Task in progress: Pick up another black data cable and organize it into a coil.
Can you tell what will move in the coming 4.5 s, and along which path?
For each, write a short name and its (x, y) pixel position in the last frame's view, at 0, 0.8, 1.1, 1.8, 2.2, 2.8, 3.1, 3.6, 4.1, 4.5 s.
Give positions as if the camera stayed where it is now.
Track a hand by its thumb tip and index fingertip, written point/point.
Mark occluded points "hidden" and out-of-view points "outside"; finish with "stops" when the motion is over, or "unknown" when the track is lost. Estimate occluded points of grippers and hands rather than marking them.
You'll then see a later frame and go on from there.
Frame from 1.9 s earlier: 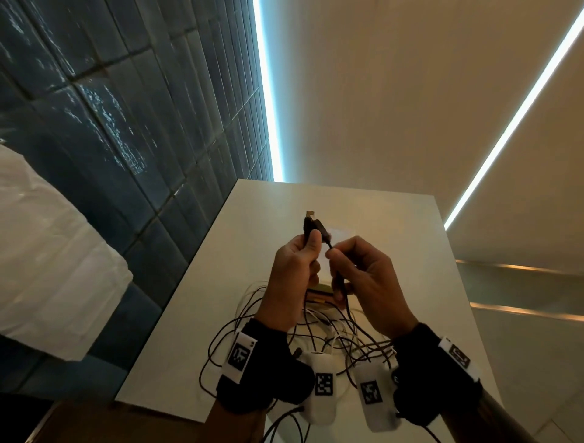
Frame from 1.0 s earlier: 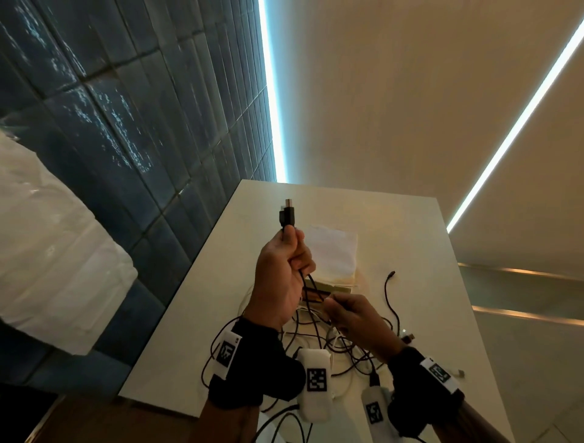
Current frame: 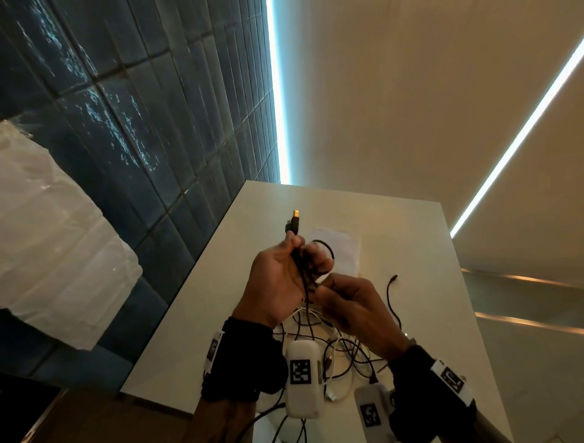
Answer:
black data cable: (289, 228) (254, 224) (272, 237) (267, 222) (253, 220) (261, 232) (263, 218) (244, 218) (229, 221) (261, 224)
black data cable: (315, 261) (282, 258) (313, 261) (296, 256) (285, 253) (291, 254) (294, 251) (279, 248) (268, 249) (292, 245)
left hand: (293, 233)/(301, 244) (263, 231)/(270, 242) (279, 242)/(288, 253) (273, 229)/(282, 240) (260, 227)/(270, 239) (271, 236)/(282, 245) (272, 226)/(281, 238) (255, 224)/(264, 236) (244, 226)/(256, 236) (270, 228)/(284, 237)
right hand: (318, 287)/(325, 307) (335, 314)/(337, 330) (353, 262)/(343, 267) (311, 299)/(313, 317) (327, 311)/(329, 325) (311, 253)/(311, 259) (298, 284)/(298, 300) (315, 299)/(316, 316) (330, 270)/(326, 277) (299, 259)/(299, 263)

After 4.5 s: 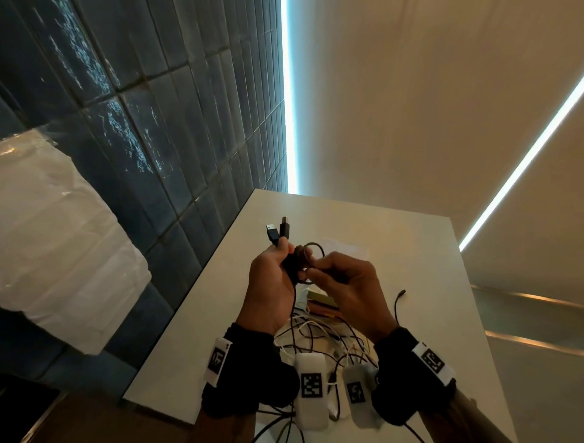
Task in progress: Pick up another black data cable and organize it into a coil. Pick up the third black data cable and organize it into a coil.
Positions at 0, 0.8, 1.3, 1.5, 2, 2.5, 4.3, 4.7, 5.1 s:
black data cable: (273, 236) (256, 232) (289, 237) (302, 240) (337, 246) (330, 236) (280, 236) (292, 238) (323, 253)
black data cable: (303, 258) (298, 276) (321, 279) (331, 280) (360, 284) (369, 291) (311, 291) (316, 299) (332, 262)
black data cable with silver-trimmed plug: (374, 372) (374, 372) (374, 372) (374, 372) (374, 372) (374, 372) (374, 372) (372, 381) (390, 317)
left hand: (282, 240)/(295, 250) (265, 235)/(278, 247) unknown
right hand: (310, 272)/(310, 276) (421, 348)/(418, 366) unknown

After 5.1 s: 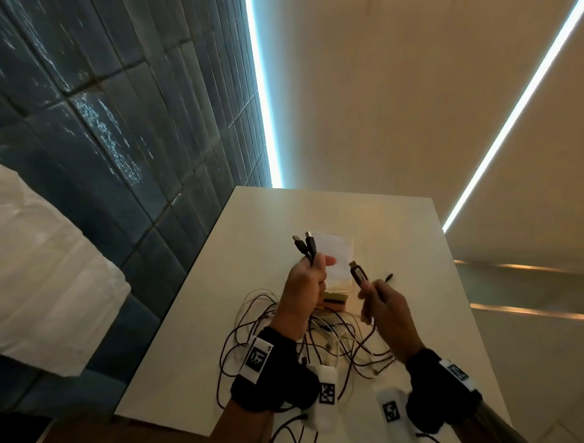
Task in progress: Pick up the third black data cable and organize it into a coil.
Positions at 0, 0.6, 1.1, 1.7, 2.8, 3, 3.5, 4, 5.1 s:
black data cable: (302, 248) (316, 233) (284, 225) (285, 237) (250, 219) (246, 227) (262, 228) (250, 220) (245, 234)
black data cable: (312, 256) (328, 236) (295, 223) (296, 237) (260, 217) (256, 224) (270, 224) (258, 217) (252, 228)
black data cable with silver-trimmed plug: (371, 306) (334, 280) (315, 292) (317, 258) (284, 287) (279, 293) (286, 264) (282, 260) (274, 265)
left hand: (320, 255)/(333, 261) (327, 243)/(344, 264) (294, 233)/(306, 254) (293, 242)/(304, 266) (253, 226)/(265, 248) (253, 230)/(265, 253) (265, 233)/(279, 251) (255, 226)/(266, 246) (249, 235)/(264, 249)
right hand: (364, 285)/(359, 298) (341, 273)/(335, 292) (332, 306)/(336, 325) (344, 264)/(340, 279) (330, 324)/(330, 340) (335, 309)/(333, 321) (297, 289)/(301, 302) (315, 317)/(317, 332) (280, 283)/(283, 292)

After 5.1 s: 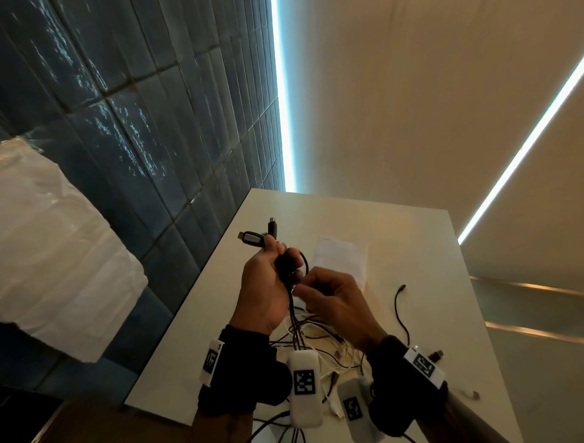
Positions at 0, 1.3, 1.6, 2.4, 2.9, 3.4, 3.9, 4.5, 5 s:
black data cable: (266, 236) (278, 237) (306, 232) hidden hidden hidden (352, 254) (351, 228) (289, 213)
black data cable: (273, 230) (287, 233) (316, 229) hidden hidden hidden (362, 254) (359, 226) (291, 211)
black data cable with silver-trimmed plug: (292, 268) (314, 274) (332, 270) hidden hidden hidden (377, 292) (374, 307) (314, 292)
left hand: (269, 236)/(283, 251) (284, 240)/(295, 259) (306, 237)/(318, 259) unknown
right hand: (297, 286)/(300, 295) (340, 286)/(335, 297) (319, 295)/(323, 317) unknown

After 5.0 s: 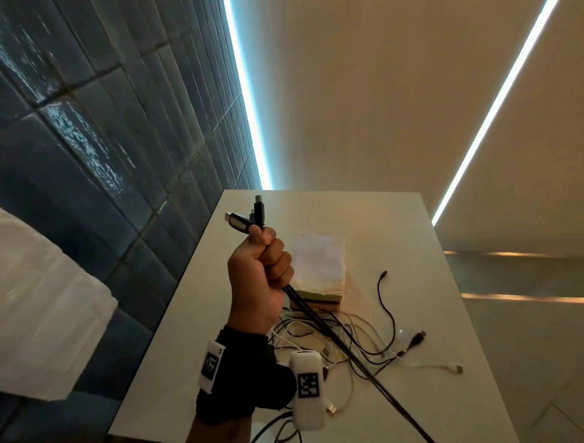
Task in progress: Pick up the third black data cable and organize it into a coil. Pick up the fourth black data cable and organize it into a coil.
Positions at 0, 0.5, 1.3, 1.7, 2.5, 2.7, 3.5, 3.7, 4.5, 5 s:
black data cable: (253, 217) (278, 221) (297, 236) (309, 248) (256, 241) (246, 240) (259, 239) (265, 238) (237, 239) (250, 248)
black data cable: (259, 213) (286, 216) (304, 232) (315, 249) (268, 235) (259, 234) (269, 229) (276, 229) (248, 232) (258, 240)
black data cable with silver-trimmed plug: (292, 293) (300, 297) (286, 235) (295, 243) (244, 242) (234, 241) (247, 236) (256, 237) (227, 242) (238, 247)
black data cable: (387, 361) (387, 361) (396, 334) (325, 300) (276, 321) (264, 326) (263, 284) (264, 301) (252, 315) (257, 291)
left hand: (261, 227)/(267, 243) (280, 228)/(289, 246) (303, 243)/(316, 259) (327, 256)/(332, 257) (267, 245)/(281, 269) (258, 244)/(273, 267) (265, 235)/(279, 259) (272, 237)/(283, 260) (250, 243)/(266, 263) (260, 249)/(272, 267)
right hand: (491, 427)/outside (443, 378)/(456, 392) (396, 301)/(404, 310) (328, 262)/(326, 271) (308, 298)/(316, 314) (314, 304)/(321, 319) (315, 241)/(311, 255) (303, 290)/(310, 308) (311, 309)/(314, 325) (331, 261)/(325, 269)

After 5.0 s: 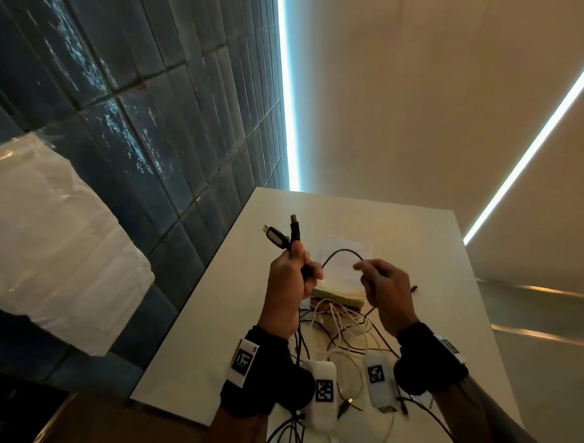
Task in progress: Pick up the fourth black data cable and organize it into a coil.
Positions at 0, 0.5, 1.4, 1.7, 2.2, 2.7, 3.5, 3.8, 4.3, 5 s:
black data cable: (288, 240) (291, 234) (290, 239) (292, 251) (291, 230) (285, 223) (288, 234) (285, 226) (264, 224) (290, 235)
black data cable: (297, 233) (301, 227) (299, 233) (299, 244) (302, 225) (297, 217) (296, 227) (296, 221) (273, 219) (299, 229)
black data cable with silver-trimmed plug: (277, 237) (283, 234) (280, 236) (282, 248) (281, 229) (274, 221) (278, 234) (275, 227) (252, 223) (279, 234)
black data cable: (324, 264) (313, 273) (315, 281) (311, 270) (312, 287) (311, 284) (309, 264) (313, 264) (291, 260) (313, 265)
left hand: (297, 242)/(308, 260) (302, 235)/(312, 253) (296, 241)/(306, 262) (298, 250)/(310, 267) (298, 235)/(307, 256) (291, 228)/(301, 251) (292, 232)/(310, 244) (292, 230)/(302, 250) (274, 227)/(286, 247) (297, 236)/(313, 253)
right hand: (362, 264)/(355, 271) (334, 310)/(334, 326) (356, 286)/(353, 296) (337, 270)/(336, 284) (337, 310)/(340, 326) (340, 310)/(342, 324) (325, 286)/(324, 300) (328, 304)/(330, 319) (336, 319)/(337, 332) (330, 268)/(329, 276)

